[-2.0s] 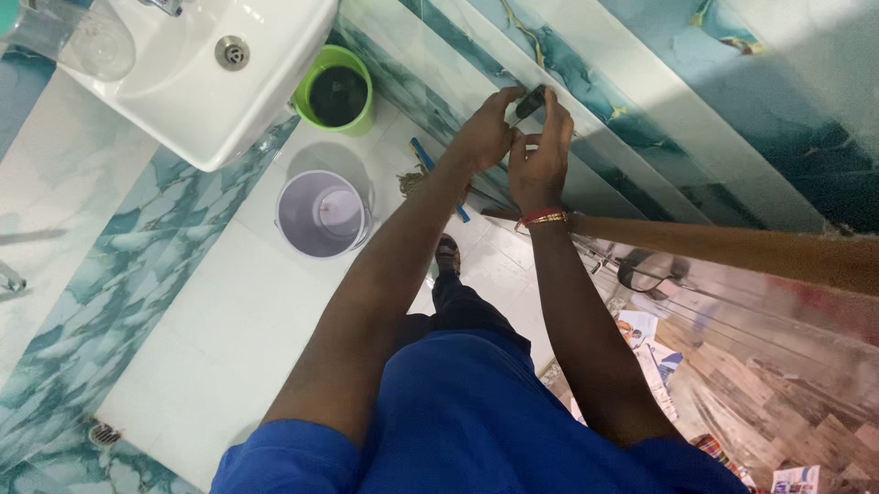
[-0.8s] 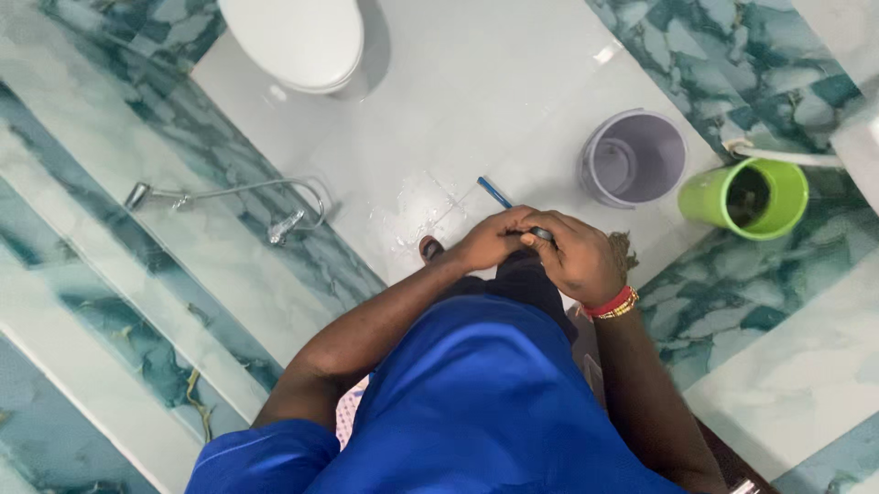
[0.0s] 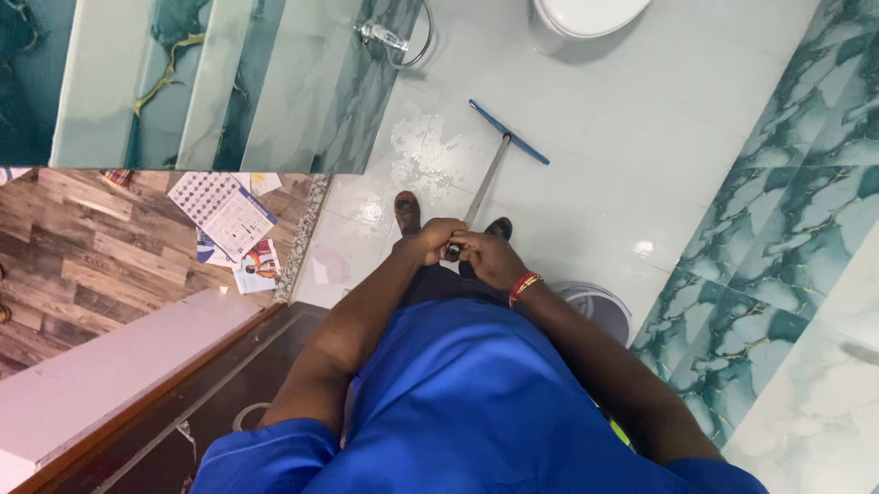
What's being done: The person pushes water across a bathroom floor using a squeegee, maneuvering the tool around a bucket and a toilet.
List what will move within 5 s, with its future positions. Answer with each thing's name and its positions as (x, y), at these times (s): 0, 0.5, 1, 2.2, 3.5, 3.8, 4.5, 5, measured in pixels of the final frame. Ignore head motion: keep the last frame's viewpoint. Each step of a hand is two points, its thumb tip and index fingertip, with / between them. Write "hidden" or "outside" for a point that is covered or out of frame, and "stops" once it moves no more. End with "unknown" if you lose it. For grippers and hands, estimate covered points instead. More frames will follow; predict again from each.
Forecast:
blue floor squeegee with long metal handle: (490, 176) (492, 198) (512, 199) (588, 175) (728, 166) (693, 169) (856, 13) (724, 173)
left hand: (465, 227)/(468, 235) (455, 267)/(452, 270) (465, 273)/(456, 261) (551, 234)/(556, 221) (659, 246)/(694, 247) (628, 248)/(638, 251) (756, 90)/(779, 91) (637, 242)/(644, 250)
right hand: (467, 254)/(455, 238) (449, 247)/(450, 256) (460, 251)/(465, 256) (540, 243)/(538, 235) (675, 242)/(673, 237) (639, 246)/(641, 245) (797, 79)/(798, 79) (670, 243)/(667, 245)

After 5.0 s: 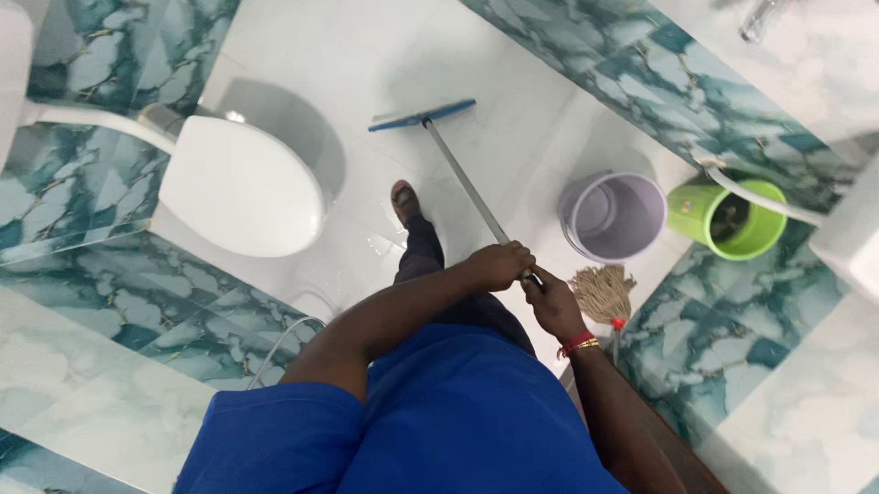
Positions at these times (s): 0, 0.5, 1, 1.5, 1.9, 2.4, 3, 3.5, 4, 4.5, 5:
blue floor squeegee with long metal handle: (463, 180) (537, 236) (477, 116) (422, 38) (521, 131) (534, 137) (400, 10) outside (489, 104) (420, 49) outside
left hand: (518, 273)/(526, 267) (570, 335)/(572, 325) (527, 211)/(534, 198) (483, 128)/(489, 118) (598, 230)/(602, 217) (601, 222)/(601, 214) (473, 94)/(474, 80) (488, 85)/(487, 64) (579, 189)/(574, 164) (503, 150)/(504, 117) (411, 25)/outside
right hand: (523, 279)/(526, 263) (576, 340)/(578, 323) (532, 209)/(533, 197) (485, 122)/(488, 115) (610, 225)/(606, 211) (608, 220)/(606, 206) (472, 83)/(470, 69) (479, 59)/(477, 47) (576, 175)/(574, 155) (505, 127)/(504, 107) (406, 10)/(401, 4)

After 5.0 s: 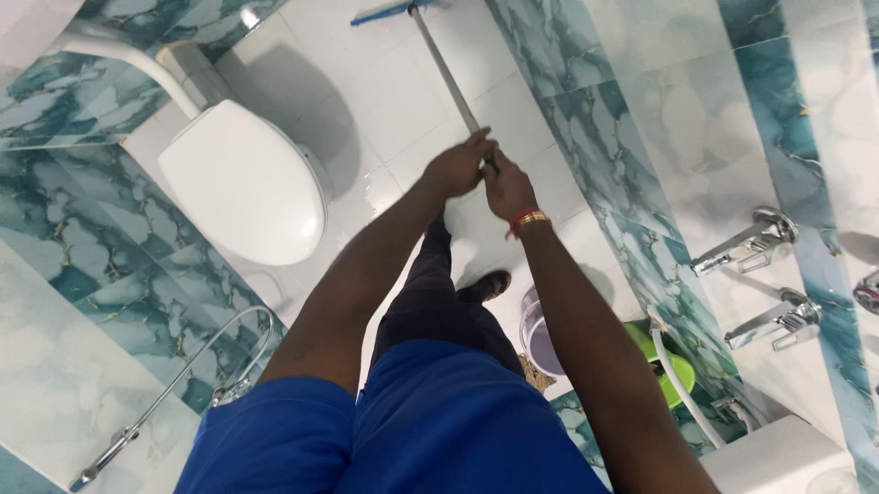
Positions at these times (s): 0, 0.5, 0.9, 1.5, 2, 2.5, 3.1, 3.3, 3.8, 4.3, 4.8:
blue floor squeegee with long metal handle: (444, 69) (503, 230) (499, 240) (452, 84) (460, 98) (506, 233) (462, 126) (440, 74) (441, 104) (472, 260) (440, 334)
left hand: (486, 171)/(494, 145) (546, 338)/(551, 313) (533, 344)/(539, 319) (491, 193)/(499, 169) (508, 208)/(517, 178) (541, 340)/(548, 315) (502, 236)/(512, 214) (475, 180)/(486, 155) (486, 202)/(495, 176) (507, 307)/(482, 287) (461, 381)/(449, 360)
right hand: (488, 168)/(486, 154) (551, 339)/(553, 314) (538, 349)/(542, 327) (495, 195)/(498, 177) (508, 202)/(509, 183) (544, 339)/(549, 316) (502, 237)/(509, 218) (479, 176)/(483, 159) (495, 207)/(496, 196) (501, 348)/(499, 340) (466, 397)/(464, 388)

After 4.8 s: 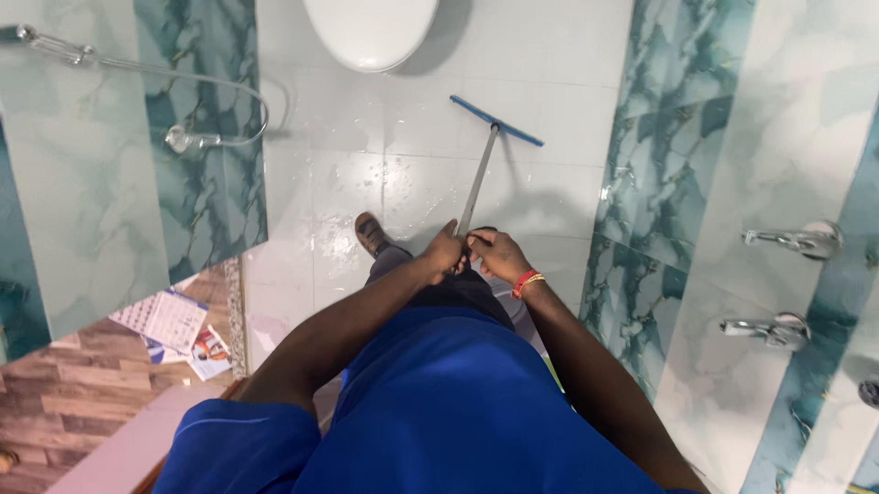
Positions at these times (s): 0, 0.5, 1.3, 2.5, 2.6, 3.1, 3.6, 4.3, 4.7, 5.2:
blue floor squeegee with long metal handle: (479, 177) (324, 207) (256, 165) (264, 144) (268, 143) (243, 145) (255, 143) (240, 106) (258, 171) (264, 106)
left hand: (463, 238)/(455, 222) (335, 278)/(341, 268) (265, 245)/(269, 231) (273, 236)/(274, 220) (273, 241)/(262, 217) (221, 235)/(223, 222) (244, 263)/(238, 233) (243, 224)/(230, 199) (255, 276)/(248, 255) (280, 222)/(260, 195)
right hand: (469, 242)/(464, 242) (314, 260)/(331, 254) (270, 227)/(283, 222) (267, 211)/(286, 205) (264, 207)/(284, 197) (226, 212)/(242, 215) (245, 227)/(266, 217) (235, 190)/(260, 179) (248, 249)/(267, 242) (268, 187)/(287, 177)

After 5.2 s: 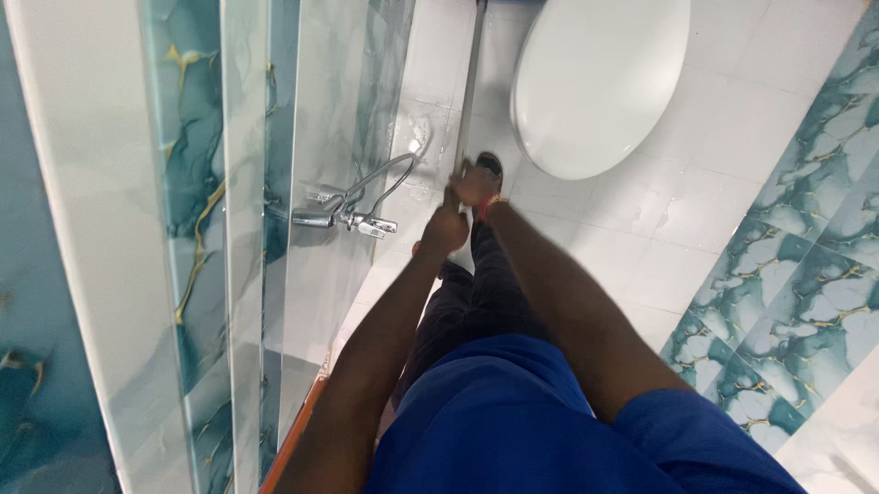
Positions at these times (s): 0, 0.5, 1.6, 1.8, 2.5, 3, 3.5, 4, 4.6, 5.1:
blue floor squeegee with long metal handle: (470, 85) (468, 93) (464, 152) (482, 160) (665, 155) (605, 244) (555, 312) (480, 375) (521, 338) (655, 257)
left hand: (466, 215)/(447, 182) (463, 217)/(446, 180) (398, 252)/(398, 221) (430, 262)/(425, 229) (612, 252)/(599, 227) (545, 301)/(584, 279) (494, 357)/(509, 361) (429, 408)/(435, 408) (451, 381)/(455, 377) (578, 295)/(588, 291)
right hand: (452, 173)/(465, 162) (453, 172)/(467, 161) (403, 214)/(394, 218) (427, 221)/(420, 224) (598, 200)/(615, 189) (555, 308)/(565, 294) (488, 388)/(509, 374) (414, 440)/(421, 434) (447, 408)/(460, 400) (587, 319)/(598, 314)

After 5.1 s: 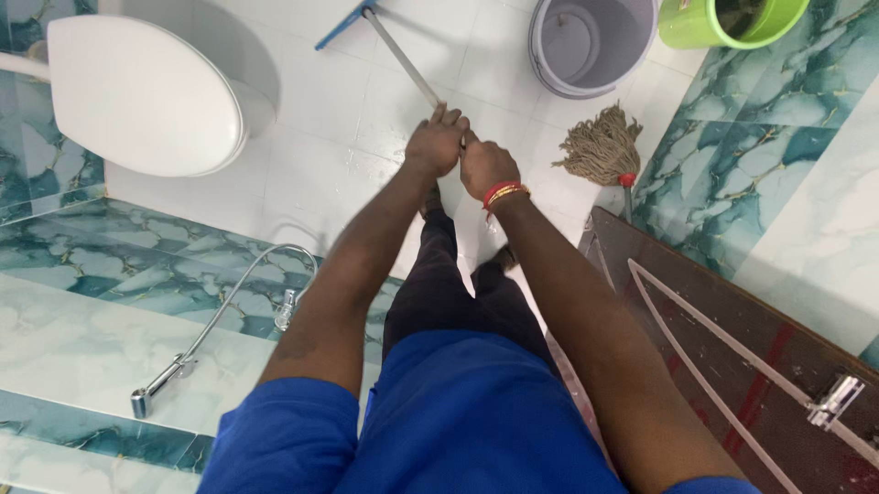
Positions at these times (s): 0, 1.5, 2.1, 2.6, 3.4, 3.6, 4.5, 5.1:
blue floor squeegee with long metal handle: (404, 60) outside (413, 7) (553, 67) outside outside outside outside
left hand: (462, 146)/(463, 128) (467, 95)/(469, 83) (523, 122)/(541, 106) (623, 172)/(633, 160) (631, 28)/(632, 26) (616, 26)/(625, 14) (639, 2)/outside (638, 97)/(638, 83)
right hand: (466, 157)/(471, 134) (467, 94)/(470, 78) (533, 93)/(533, 72) (633, 166)/(637, 150) (639, 10)/(641, 3) outside (689, 2)/outside (656, 96)/(658, 81)

